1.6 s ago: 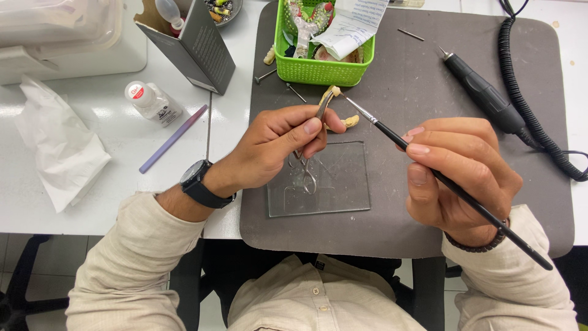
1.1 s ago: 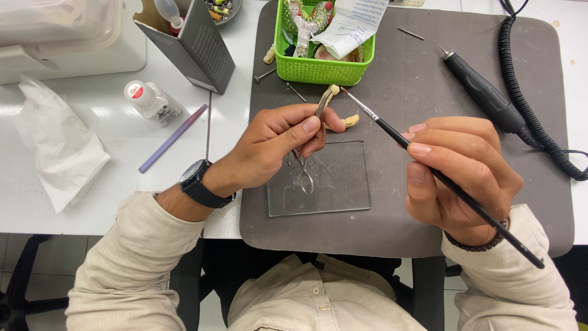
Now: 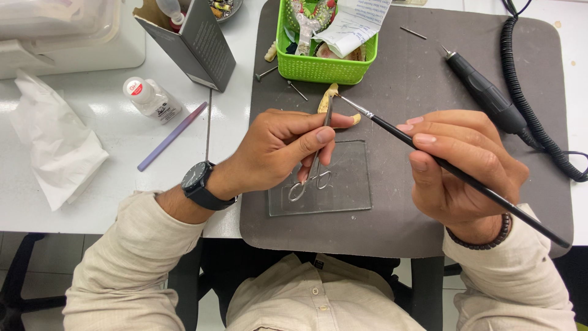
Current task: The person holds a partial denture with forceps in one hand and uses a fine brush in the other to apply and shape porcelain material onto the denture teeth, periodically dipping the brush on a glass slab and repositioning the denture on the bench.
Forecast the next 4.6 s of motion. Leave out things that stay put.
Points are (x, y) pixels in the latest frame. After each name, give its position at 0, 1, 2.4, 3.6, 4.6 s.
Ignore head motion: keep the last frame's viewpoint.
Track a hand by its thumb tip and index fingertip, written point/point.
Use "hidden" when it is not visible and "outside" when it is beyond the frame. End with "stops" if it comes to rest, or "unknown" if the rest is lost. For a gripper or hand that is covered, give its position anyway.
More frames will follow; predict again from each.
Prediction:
steel forceps with clamped tooth crown: (322, 143) (321, 143) (319, 141) (277, 70) (289, 86)
fine black-handled brush: (453, 170) (456, 173) (456, 182) (372, 111) (454, 82)
left hand: (327, 134)/(351, 124) (327, 134)/(351, 126) (329, 137)/(346, 124) (279, 66)/(296, 58) (301, 81)/(304, 57)
right hand: (410, 149)/(427, 136) (412, 149)/(431, 137) (418, 163)/(438, 152) (351, 121)/(350, 124) (459, 75)/(444, 91)

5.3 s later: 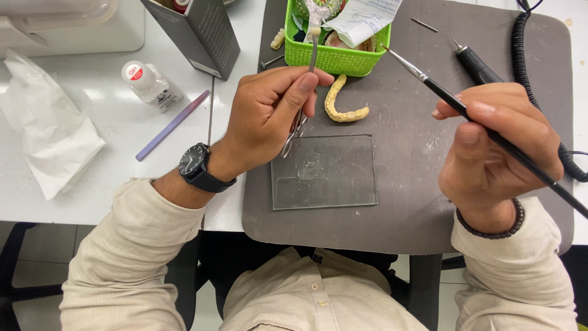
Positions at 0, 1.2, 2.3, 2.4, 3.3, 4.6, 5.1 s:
steel forceps with clamped tooth crown: (305, 94) (322, 121) (323, 121) (323, 121) (323, 124) (327, 118) (329, 119)
fine black-handled brush: (487, 131) (439, 153) (444, 156) (446, 158) (449, 163) (468, 164) (456, 166)
left hand: (310, 83)/(328, 81) (331, 111)/(346, 120) (333, 112)/(346, 121) (333, 112)/(346, 121) (337, 119)/(347, 112) (334, 116)/(348, 113) (337, 119)/(349, 117)
right hand: (465, 125)/(486, 106) (404, 135)/(417, 124) (411, 135)/(424, 126) (412, 134)/(423, 127) (417, 141)/(428, 132) (431, 141)/(445, 132) (422, 143)/(434, 136)

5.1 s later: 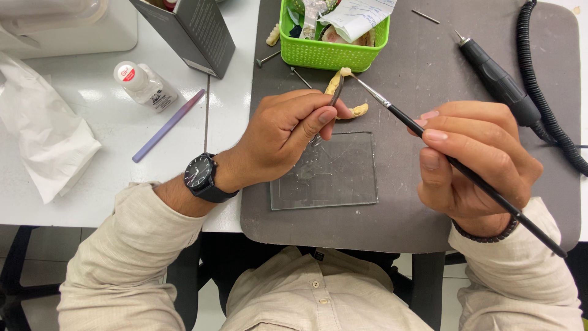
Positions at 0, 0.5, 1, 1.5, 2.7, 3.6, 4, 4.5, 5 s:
fine black-handled brush: (458, 165) (461, 165) (433, 166) (447, 168) (444, 169) (449, 169) (444, 163) (434, 166) (433, 162)
left hand: (333, 118)/(346, 114) (330, 114)/(333, 107) (335, 119)/(337, 114) (332, 116)/(340, 110) (331, 117)/(341, 111) (334, 119)/(342, 114) (333, 117)/(335, 115) stops
right hand: (422, 141)/(435, 134) (426, 145)/(444, 133) (401, 152)/(415, 140) (412, 152)/(435, 143) (408, 149)/(427, 146) (413, 148)/(432, 145) (413, 150)/(439, 139) (399, 145)/(418, 138) (400, 147)/(420, 140)

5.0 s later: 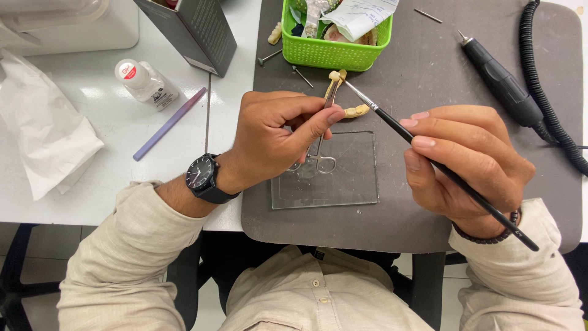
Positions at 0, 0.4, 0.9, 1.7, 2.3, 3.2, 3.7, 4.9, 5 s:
steel forceps with clamped tooth crown: (322, 122) (323, 122) (315, 124) (310, 100) (329, 128) stops
fine black-handled brush: (436, 163) (443, 171) (446, 148) (397, 157) (438, 164) (434, 164) (434, 165) (428, 170) (433, 174)
left hand: (337, 117)/(337, 117) (337, 117)/(337, 114) (320, 97)/(333, 105) (301, 79)/(326, 76) (329, 116)/(343, 113) (331, 120)/(344, 116) stops
right hand: (403, 147)/(423, 140) (407, 152)/(424, 143) (410, 154)/(421, 137) (371, 163)/(377, 159) (421, 159)/(444, 148) (415, 157)/(437, 146) (411, 156)/(436, 148) (405, 164)/(427, 154) (407, 165)/(431, 155)

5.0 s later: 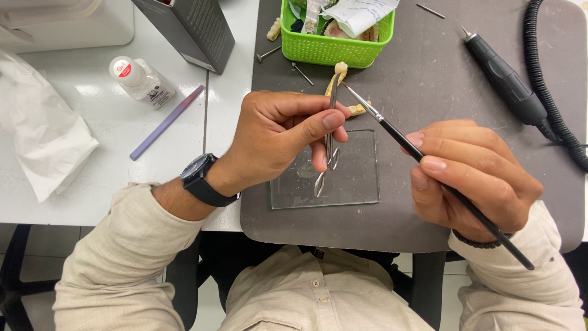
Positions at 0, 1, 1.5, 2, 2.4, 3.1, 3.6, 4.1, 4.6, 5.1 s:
steel forceps with clamped tooth crown: (330, 130) (331, 120) (353, 161) (353, 159) (349, 151) (336, 138) (339, 143) (268, 70) (277, 76) (281, 78)
fine black-handled brush: (436, 176) (490, 93) (430, 114) (412, 106) (482, 145) (472, 130) (460, 133) (455, 85) (383, 98) (379, 101)
left hand: (332, 119)/(346, 115) (324, 101)/(346, 110) (351, 149)/(365, 153) (349, 146)/(366, 148) (344, 135)/(366, 138) (334, 116)/(358, 118) (339, 123)/(359, 127) (255, 42)/(284, 36) (263, 45)/(292, 39) (269, 48)/(298, 45)
right hand: (409, 165)/(435, 156) (419, 100)/(441, 75) (405, 99)/(402, 84) (410, 94)/(395, 83) (432, 109)/(454, 88) (448, 131)/(471, 105) (430, 128)/(449, 105) (414, 98)/(412, 107) (353, 112)/(355, 117) (351, 116)/(351, 119)

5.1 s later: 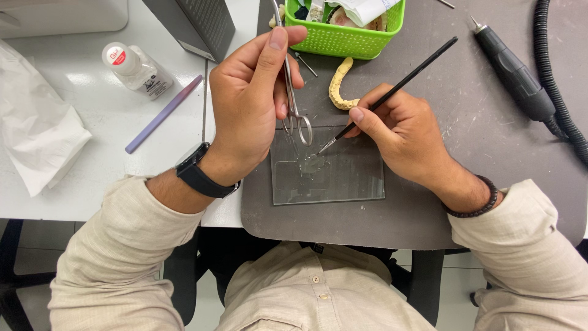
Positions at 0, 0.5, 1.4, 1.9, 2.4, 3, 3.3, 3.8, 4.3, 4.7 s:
steel forceps with clamped tooth crown: (288, 71) (290, 74) (339, 132) (339, 133) (338, 132) (354, 131) (355, 139) (359, 149) stops
fine black-handled brush: (387, 96) (404, 89) (470, 136) (469, 139) (468, 143) (441, 85) (436, 93) (425, 92) stops
left hand: (276, 38)/(305, 35) (281, 42)/(310, 40) (345, 110)/(364, 110) (345, 111)/(364, 111) (345, 111)/(362, 111) (352, 126)/(374, 105) (354, 129)/(371, 127) (359, 141)/(374, 139) stops
right hand: (357, 111)/(356, 114) (380, 97)/(375, 101) (431, 120)/(448, 99) (424, 119)/(442, 100) (424, 119)/(439, 103) (425, 87)/(431, 64) (413, 95)/(416, 63) (420, 95)/(408, 70) (426, 99)/(412, 72) (431, 98)/(422, 71)

